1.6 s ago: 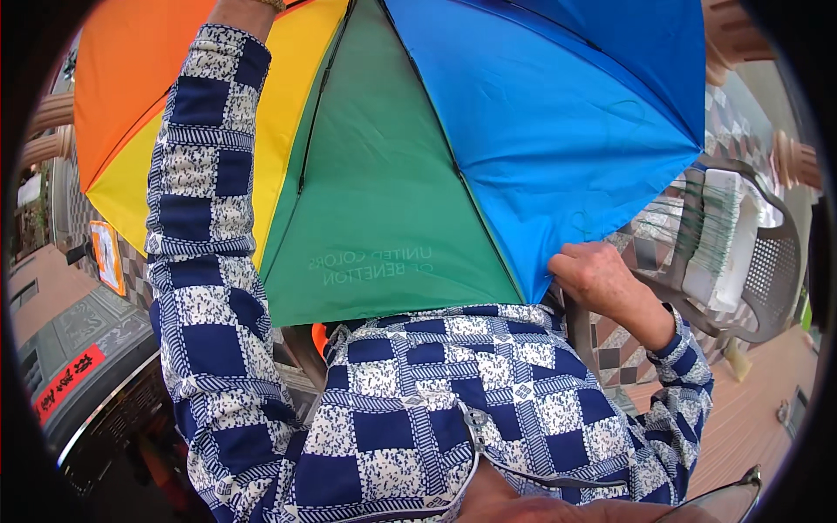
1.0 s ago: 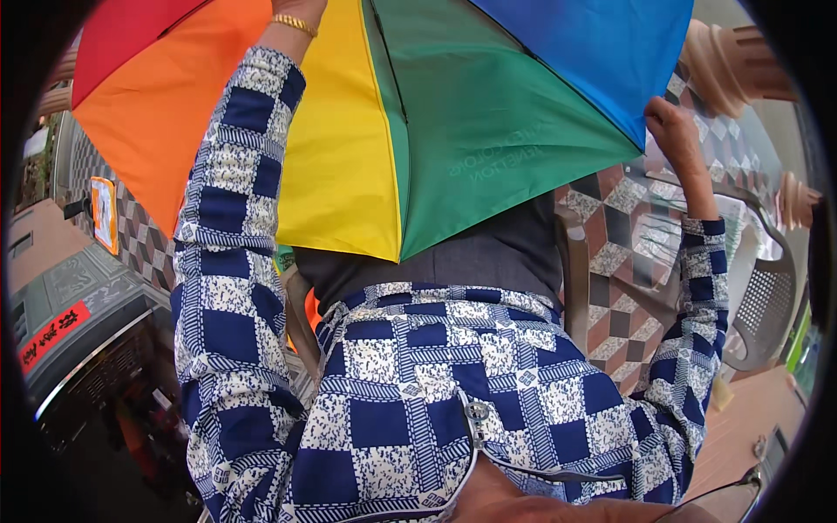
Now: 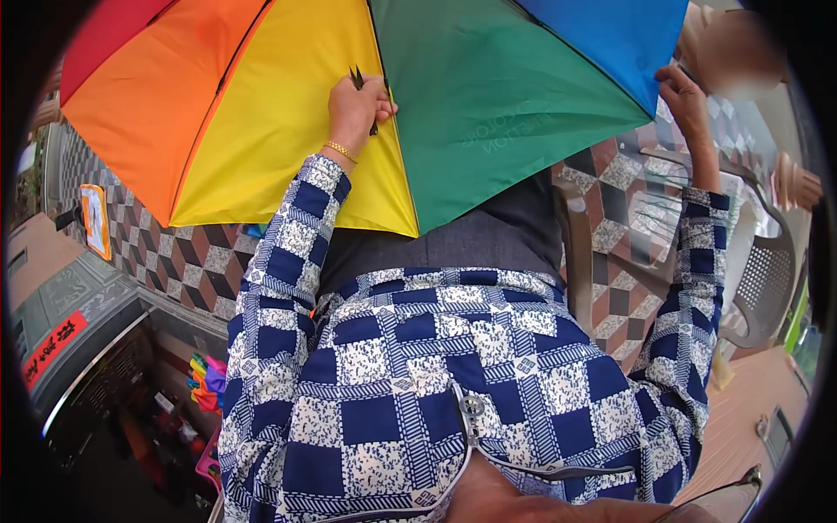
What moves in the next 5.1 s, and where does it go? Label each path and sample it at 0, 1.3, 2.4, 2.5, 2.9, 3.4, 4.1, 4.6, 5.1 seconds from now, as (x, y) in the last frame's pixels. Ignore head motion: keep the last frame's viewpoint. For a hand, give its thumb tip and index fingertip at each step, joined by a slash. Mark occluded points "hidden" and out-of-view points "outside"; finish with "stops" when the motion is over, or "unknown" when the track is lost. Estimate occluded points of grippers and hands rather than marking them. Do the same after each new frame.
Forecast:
sewing needle with green thread: hidden hidden (382, 87) (382, 88) (384, 80) (385, 86) (384, 92) (428, 36) outside
left hand: (381, 78)/(380, 90) (360, 80)/(363, 84) (361, 80)/(369, 88) (360, 80)/(368, 88) (357, 79)/(370, 86) (358, 79)/(370, 85) (368, 77)/(373, 83) stops
right hand: (665, 79)/(662, 71) (413, 81)/(412, 81) (385, 90)/(400, 90) (385, 89)/(398, 89) (393, 88)/(397, 90) (392, 89)/(398, 89) (391, 91)/(396, 90) (454, 28)/(450, 28) (706, 1)/outside

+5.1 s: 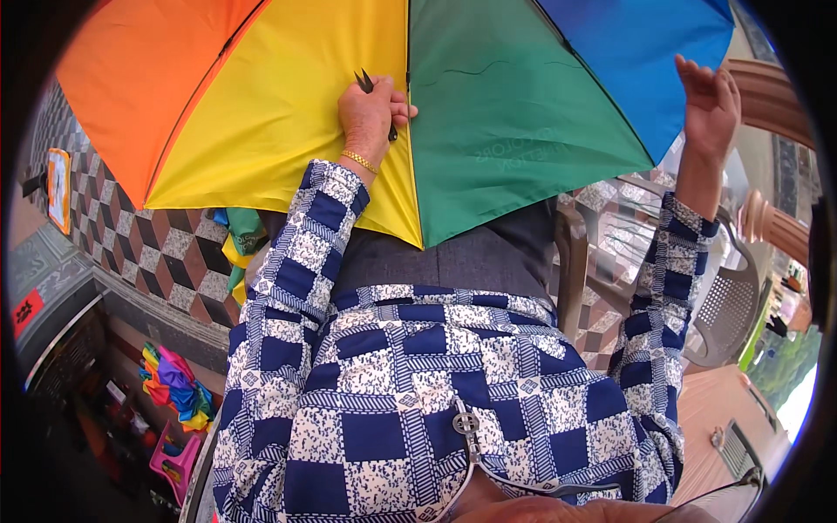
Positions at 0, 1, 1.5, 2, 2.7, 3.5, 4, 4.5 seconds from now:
black thread snips: (375, 102) (367, 104) (367, 95) (365, 95) (374, 83) (380, 79) (376, 86) (382, 93)
sewing needle with green thread: (676, 58) (404, 77) (402, 78) (402, 76) (411, 85) (409, 92) (423, 91) (417, 72)
left hand: (382, 79)/(384, 85) (380, 74)/(382, 80) (385, 72)/(386, 76) (373, 73)/(378, 78) (386, 71)/(391, 78) (404, 69)/(404, 76) (402, 72)/(405, 78) (401, 76)/(404, 82)
right hand: (712, 73)/(707, 71) (417, 77)/(413, 77) (417, 83)/(419, 77) (422, 86)/(427, 85) (415, 92)/(422, 102) (419, 95)/(427, 104) (439, 87)/(436, 85) (436, 66)/(432, 65)

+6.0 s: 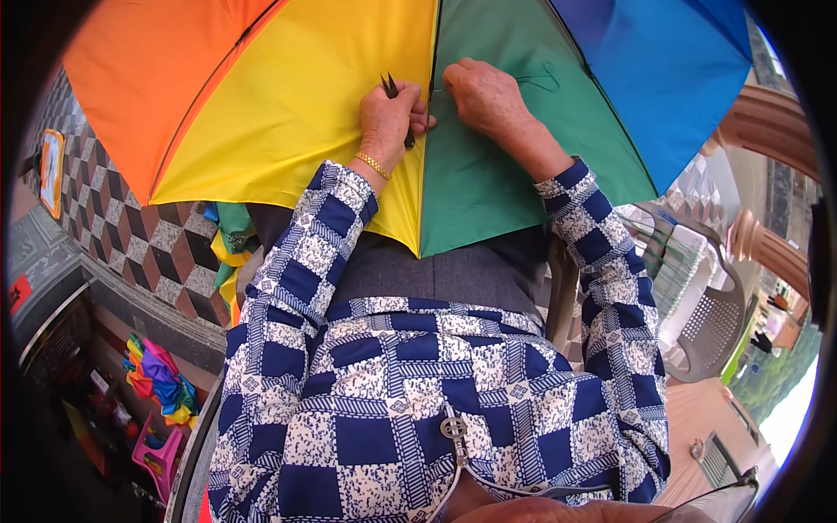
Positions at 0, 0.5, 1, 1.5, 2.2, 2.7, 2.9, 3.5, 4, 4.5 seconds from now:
black thread snips: (398, 105) (411, 94) (399, 91) (401, 92) (403, 95) (403, 94) (399, 103) stops
sewing needle with green thread: (439, 89) (437, 88) (462, 72) (442, 79) (453, 85) (435, 85) (451, 68) (469, 39) (457, 89) (445, 102)
left hand: (417, 85)/(417, 92) (436, 88)/(435, 92) (422, 85)/(423, 90) (424, 87)/(424, 93) (424, 85)/(424, 92) (426, 86)/(426, 93) (415, 82)/(418, 91) stops
right hand: (460, 87)/(458, 86) (456, 89)/(454, 86) (466, 78)/(466, 64) (455, 82)/(454, 78) (474, 82)/(467, 79) (452, 81)/(447, 77) (467, 67)/(467, 66) (488, 48)/(485, 54) (471, 91)/(469, 91) (462, 97)/(457, 92)

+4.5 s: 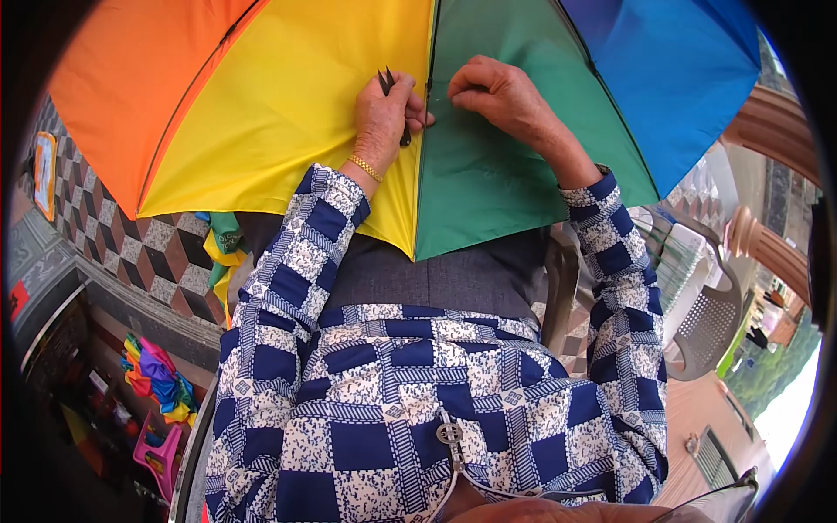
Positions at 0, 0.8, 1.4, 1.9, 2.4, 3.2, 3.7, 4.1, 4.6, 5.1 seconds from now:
rainbow umbrella: (429, 78) (422, 75) (397, 82) (399, 85) (408, 86) stops
black thread snips: (394, 101) (386, 99) (370, 105) (381, 85) (396, 81) (412, 78) (401, 79) (409, 86) (394, 67) (440, 58)
sewing needle with green thread: (445, 99) (509, 46) (730, 136) (713, 118) (644, 89) (494, 65) (661, 128) (691, 129) (550, 91) (466, 70)
left hand: (408, 77)/(413, 87) (401, 77)/(406, 88) (385, 84)/(390, 95) (395, 91)/(390, 95) (417, 89)/(410, 89) (440, 52)/(439, 60) (413, 89)/(401, 85) (409, 91)/(404, 79) (414, 79)/(406, 79) (470, 63)/(463, 69)
right hand: (463, 95)/(457, 89) (524, 51)/(514, 45) (752, 152)/(751, 155) (748, 141)/(747, 137) unknown

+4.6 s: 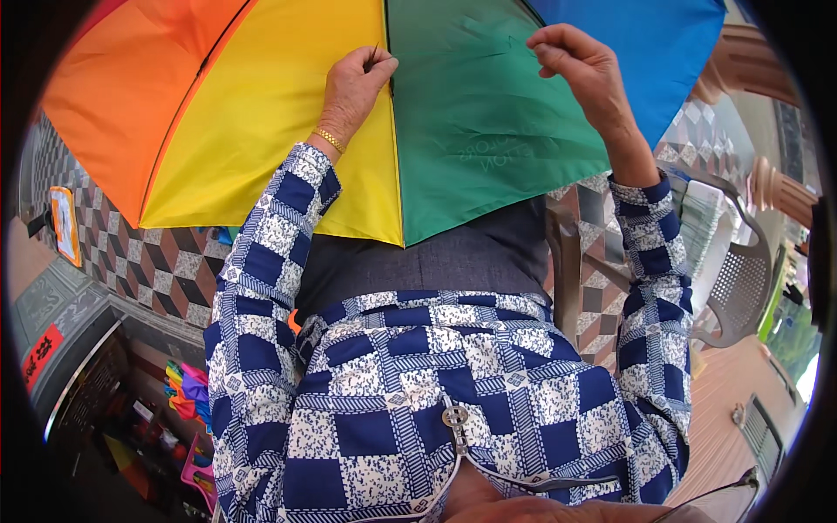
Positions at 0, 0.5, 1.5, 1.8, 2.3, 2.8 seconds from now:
black thread snips: (371, 61) (405, 39) (395, 91) (389, 90) (394, 92) (422, 105)
sewing needle with green thread: (531, 48) (440, 47) (721, 115) (727, 117) (725, 131) (475, 94)
left hand: (393, 69)/(386, 71) (437, 37)/(433, 45) (397, 89)/(392, 82) (393, 98)/(384, 88) (389, 104)/(379, 98) (418, 20)/(440, 64)
right hand: (545, 45)/(535, 37) (447, 56)/(439, 49) (733, 118)/(730, 112) (751, 126)/(748, 119) (750, 143)/(749, 136) (489, 96)/(476, 97)

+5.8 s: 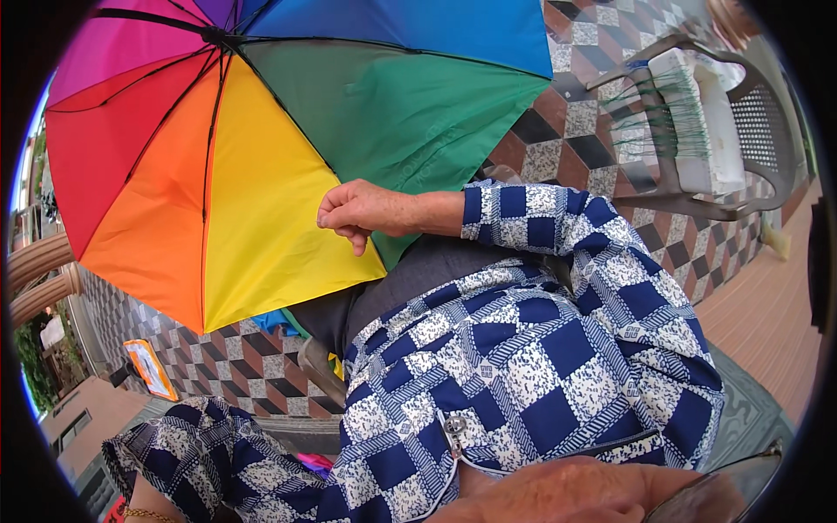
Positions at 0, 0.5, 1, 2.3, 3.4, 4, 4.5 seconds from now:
rainbow umbrella: (275, 131) (275, 131) (275, 131) (259, 204) (247, 226) stops
black thread snips: hidden hidden (60, 336) (232, 205) (245, 203) stops
sewing needle with green thread: (319, 224) (319, 228) (377, 242) (327, 150) (249, 159) stops
right hand: (323, 223)/(327, 229) (323, 227)/(328, 232) (385, 244)/(378, 238) (337, 148)/(333, 150) (253, 151)/(255, 150) stops

